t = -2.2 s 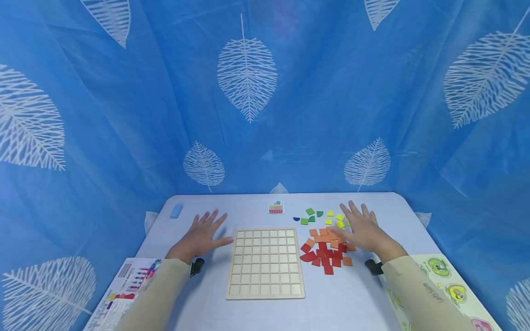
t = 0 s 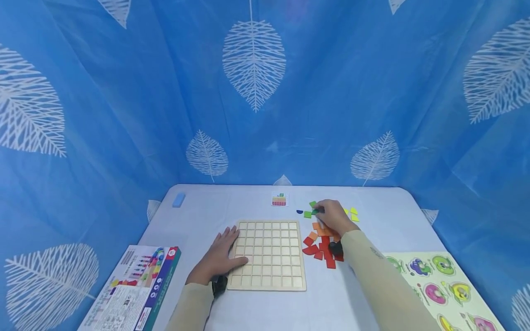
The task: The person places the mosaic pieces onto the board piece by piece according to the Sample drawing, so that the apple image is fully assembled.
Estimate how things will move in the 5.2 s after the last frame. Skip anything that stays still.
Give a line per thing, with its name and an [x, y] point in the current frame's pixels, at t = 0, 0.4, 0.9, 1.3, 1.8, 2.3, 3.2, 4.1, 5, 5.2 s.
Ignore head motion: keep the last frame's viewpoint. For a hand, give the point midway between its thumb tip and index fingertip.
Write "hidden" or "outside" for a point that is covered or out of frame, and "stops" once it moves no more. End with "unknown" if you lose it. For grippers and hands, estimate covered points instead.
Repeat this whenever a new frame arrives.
dark green quarter-circle tile: [315, 212] [315, 212] [315, 212] [315, 212] [309, 211] [295, 213] [270, 224] stops
right hand: [316, 213] [317, 213] [318, 212] [318, 212] [312, 211] [297, 213] [271, 223] stops

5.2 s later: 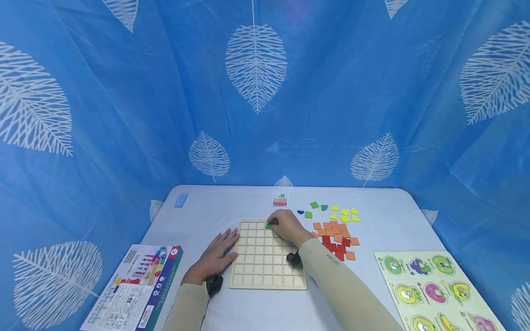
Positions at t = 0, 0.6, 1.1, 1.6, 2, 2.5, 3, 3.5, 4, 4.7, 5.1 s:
light green square tile: [314, 205] [314, 205] [314, 205] [314, 205] [314, 205] [313, 204] [314, 205] [314, 204] [307, 207] [281, 223] [278, 225]
right hand: [270, 226] [271, 225] [288, 215] [314, 205] [317, 206] [314, 207] [315, 208] [314, 207] [306, 208] [280, 224] [275, 227]

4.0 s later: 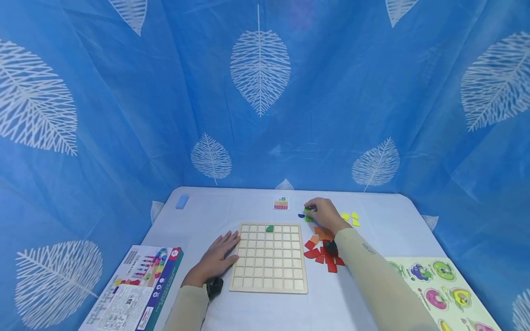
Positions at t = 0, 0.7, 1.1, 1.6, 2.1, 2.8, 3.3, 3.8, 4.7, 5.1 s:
light green square tile: [308, 211] [282, 226] [279, 228] stops
light green square tile: [309, 219] [309, 219] [309, 219] [309, 219] [309, 219] [309, 219] [309, 218] [309, 220] [292, 225] [279, 229]
right hand: [307, 211] [281, 227] [276, 230] [276, 230] [277, 230] [310, 212] [310, 219] [310, 220] [293, 226] [280, 231]

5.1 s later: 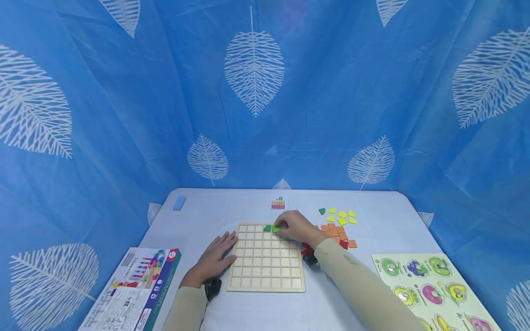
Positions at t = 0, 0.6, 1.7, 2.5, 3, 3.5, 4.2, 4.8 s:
light green square tile: [276, 229] [267, 235] stops
dark green quarter-circle tile: [321, 211] [321, 211] hidden [321, 211] [319, 211] [312, 213] [287, 225] [276, 234]
right hand: [277, 231] [266, 238] [306, 209] [320, 214] [318, 216] [310, 217] [285, 231] [273, 239]

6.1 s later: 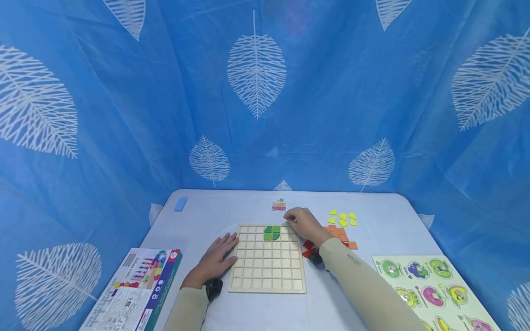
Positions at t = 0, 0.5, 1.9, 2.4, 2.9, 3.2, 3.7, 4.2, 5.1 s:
dark blue semicircle tile: [299, 216] [300, 216] [298, 215] [280, 221] [260, 236] stops
right hand: [287, 222] [300, 218] [296, 218] [279, 225] [259, 239] [258, 239] [257, 239] [261, 230] [284, 223]

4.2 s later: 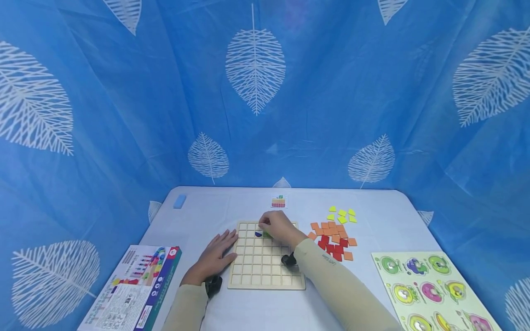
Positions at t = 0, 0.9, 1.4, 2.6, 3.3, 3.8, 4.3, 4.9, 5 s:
small yellow tile: [333, 209] [333, 209] hidden [332, 208] [320, 208] [295, 211] [270, 223] [247, 237] [244, 239]
right hand: [260, 227] [283, 220] [306, 213] [333, 211] [322, 209] [296, 213] [272, 224] [248, 237] [245, 239]

